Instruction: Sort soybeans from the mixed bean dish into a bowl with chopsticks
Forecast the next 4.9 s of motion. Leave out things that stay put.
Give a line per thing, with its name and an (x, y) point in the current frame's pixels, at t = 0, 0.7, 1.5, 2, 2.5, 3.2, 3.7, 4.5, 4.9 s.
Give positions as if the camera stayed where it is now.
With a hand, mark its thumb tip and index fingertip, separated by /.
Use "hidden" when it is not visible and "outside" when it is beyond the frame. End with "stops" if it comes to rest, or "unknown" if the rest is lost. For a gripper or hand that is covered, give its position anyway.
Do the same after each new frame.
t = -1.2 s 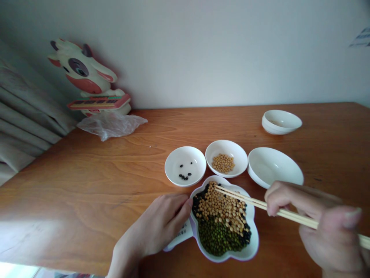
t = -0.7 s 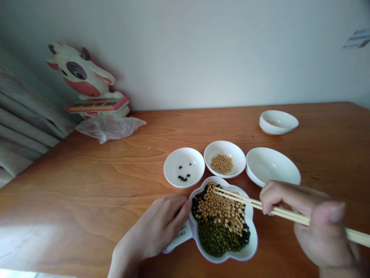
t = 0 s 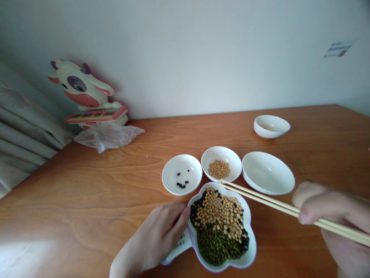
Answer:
pair of wooden chopsticks: (286, 214) (298, 204) (285, 218) (279, 217) (280, 218) (280, 218) (279, 219) stops

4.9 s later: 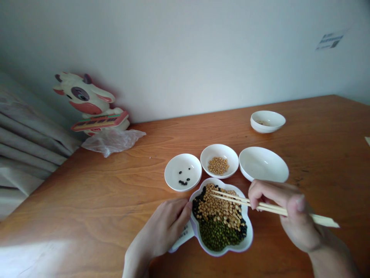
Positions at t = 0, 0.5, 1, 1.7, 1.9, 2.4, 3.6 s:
right hand: (305, 209)/(260, 216) (300, 197)/(260, 214) (309, 203)/(262, 213) (315, 206)/(264, 215) (317, 201)/(265, 214) (345, 219)/(271, 218) (320, 211)/(264, 216)

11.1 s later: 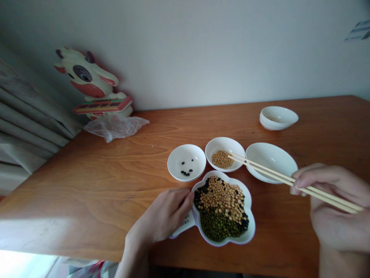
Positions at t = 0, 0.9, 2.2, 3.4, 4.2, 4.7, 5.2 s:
pair of wooden chopsticks: (296, 184) (280, 209) (281, 209) (283, 211) (283, 210) (285, 208) (287, 206)
right hand: outside/(304, 188) (327, 208)/(262, 213) (328, 206)/(268, 218) (348, 216)/(270, 219) (327, 207)/(268, 219) unknown

